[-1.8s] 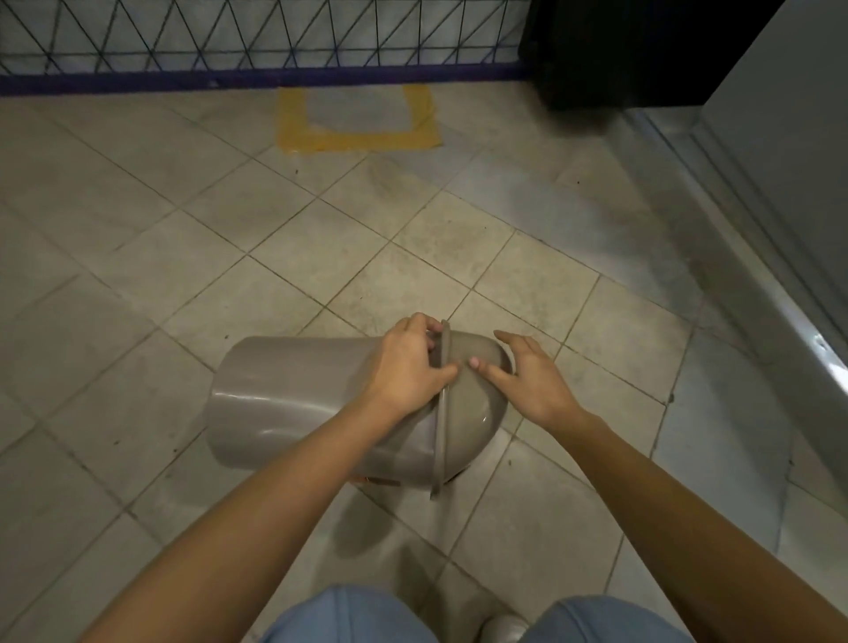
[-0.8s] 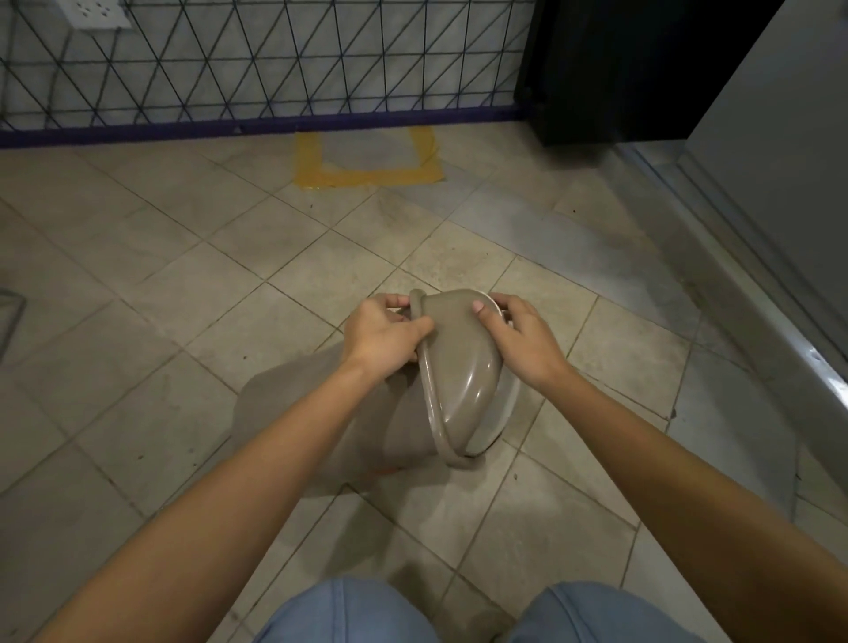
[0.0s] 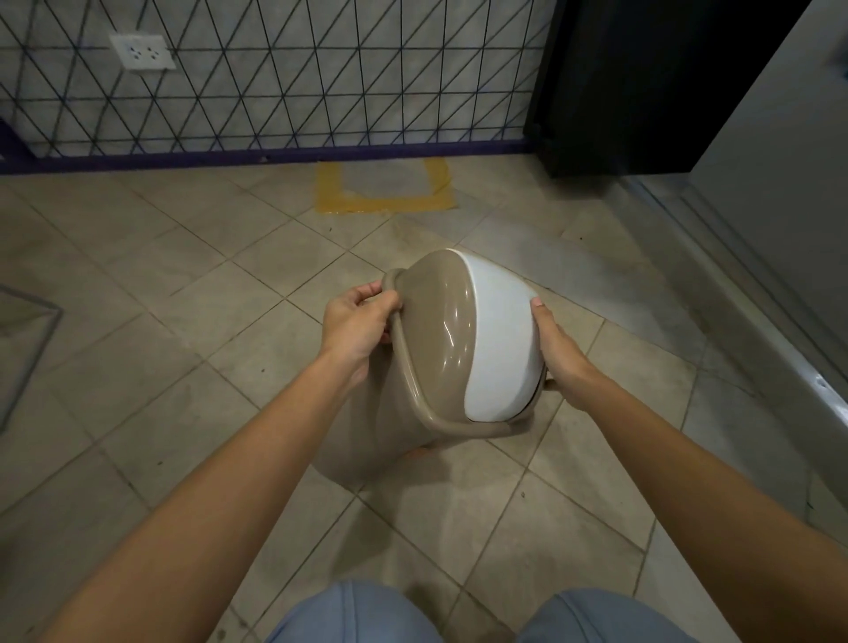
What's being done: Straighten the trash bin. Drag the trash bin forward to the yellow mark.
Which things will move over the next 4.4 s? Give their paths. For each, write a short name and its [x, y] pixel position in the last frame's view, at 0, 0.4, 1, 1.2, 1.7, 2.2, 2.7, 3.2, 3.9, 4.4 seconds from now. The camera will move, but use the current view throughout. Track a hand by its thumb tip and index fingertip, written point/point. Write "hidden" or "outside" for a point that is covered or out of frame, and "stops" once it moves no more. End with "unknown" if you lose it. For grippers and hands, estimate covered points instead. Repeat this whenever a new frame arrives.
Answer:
beige trash bin with white swing lid: [431, 367] [422, 365] [433, 346] [435, 354] [434, 356] [432, 356] [431, 320] [426, 262] [415, 214] [423, 198]
left hand: [397, 303]/[394, 287] [376, 294]/[372, 285] [337, 307]/[341, 304] [343, 315]/[350, 308] [345, 322]/[351, 301] [412, 406]/[351, 306] [412, 377]/[354, 272] [413, 316]/[360, 232] [403, 275]/[366, 204] [408, 251]/[361, 205]
right hand: [534, 295]/[526, 318] [525, 303]/[503, 340] [496, 299]/[508, 313] [497, 303]/[514, 310] [484, 328]/[513, 310] [450, 421]/[524, 292] [443, 375]/[514, 266] [437, 312]/[497, 231] [435, 274]/[480, 207] [437, 253]/[486, 203]

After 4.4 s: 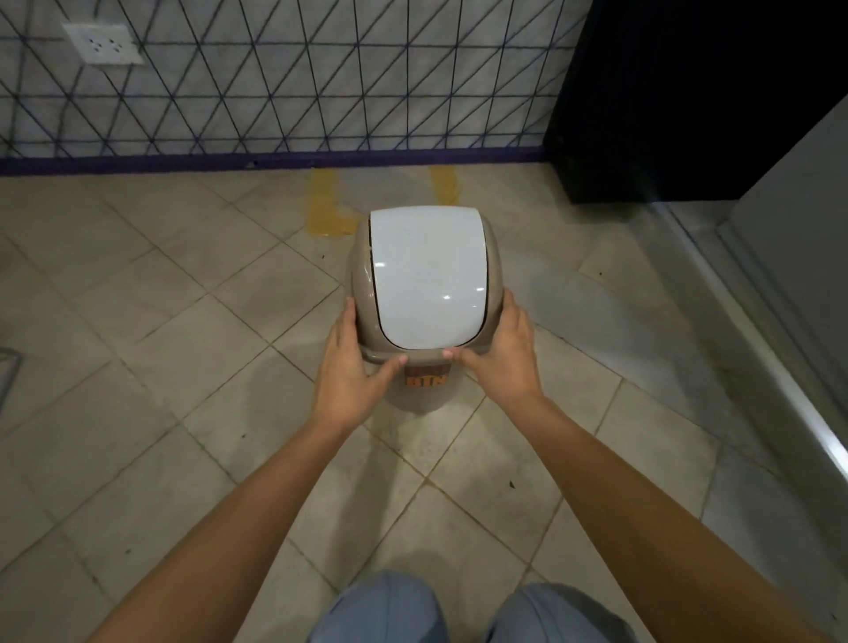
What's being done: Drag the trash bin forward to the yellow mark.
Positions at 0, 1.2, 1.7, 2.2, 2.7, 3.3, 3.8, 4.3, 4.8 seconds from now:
beige trash bin with white swing lid: [425, 305] [413, 235] [408, 205] [405, 177] [397, 160] [392, 149] [388, 144] [364, 140] [369, 130]
left hand: [406, 351]/[351, 291] [398, 276]/[345, 239] [396, 239]/[355, 201] [392, 210]/[349, 178] [385, 193]/[348, 177] [387, 185]/[352, 151] [376, 181]/[338, 143] [354, 177]/[312, 141] [357, 164]/[317, 124]
right hand: [440, 350]/[500, 285] [423, 280]/[475, 230] [418, 250]/[464, 204] [414, 216]/[456, 176] [411, 195]/[448, 162] [402, 185]/[442, 133] [395, 178]/[439, 130] [376, 176]/[417, 118] [376, 156]/[416, 109]

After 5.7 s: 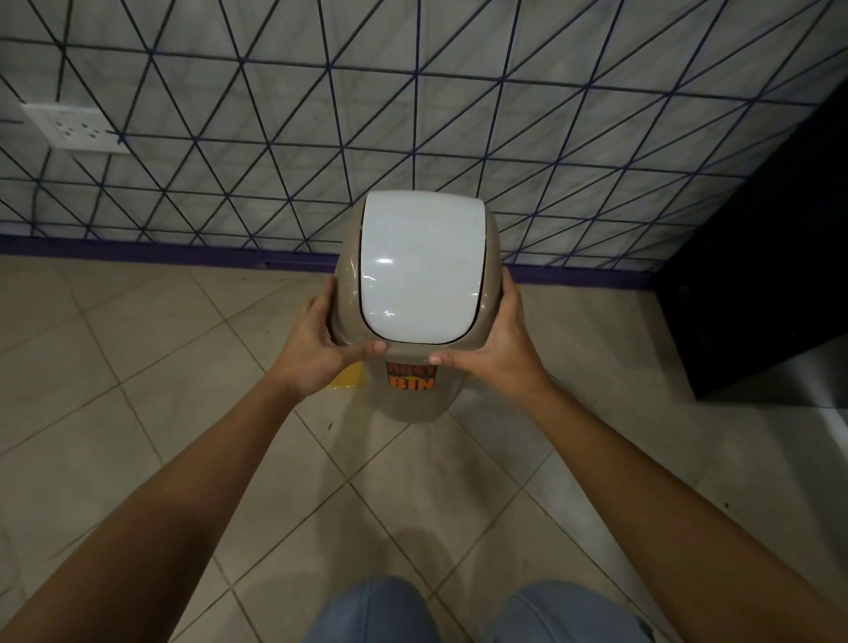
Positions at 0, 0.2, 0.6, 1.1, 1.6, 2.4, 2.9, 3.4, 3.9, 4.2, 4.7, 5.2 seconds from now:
beige trash bin with white swing lid: [417, 301] [424, 291] [429, 265] [431, 258] [427, 240] [428, 232] [431, 231] stops
left hand: [387, 346]/[343, 272] [394, 327]/[340, 259] [410, 311]/[356, 246] [419, 303]/[358, 202] [407, 284]/[366, 189] [411, 270]/[369, 180] [420, 266]/[374, 199] [412, 263]/[371, 181] [404, 259]/[370, 180] [404, 260]/[370, 182] [408, 276]/[371, 185] [414, 270]/[370, 184]
right hand: [425, 358]/[499, 264] [431, 342]/[504, 258] [439, 322]/[507, 235] [441, 311]/[504, 216] [438, 284]/[499, 194] [441, 270]/[498, 183] [448, 269]/[503, 190] [449, 267]/[504, 190] [448, 266]/[502, 189] [445, 270]/[506, 191] stops

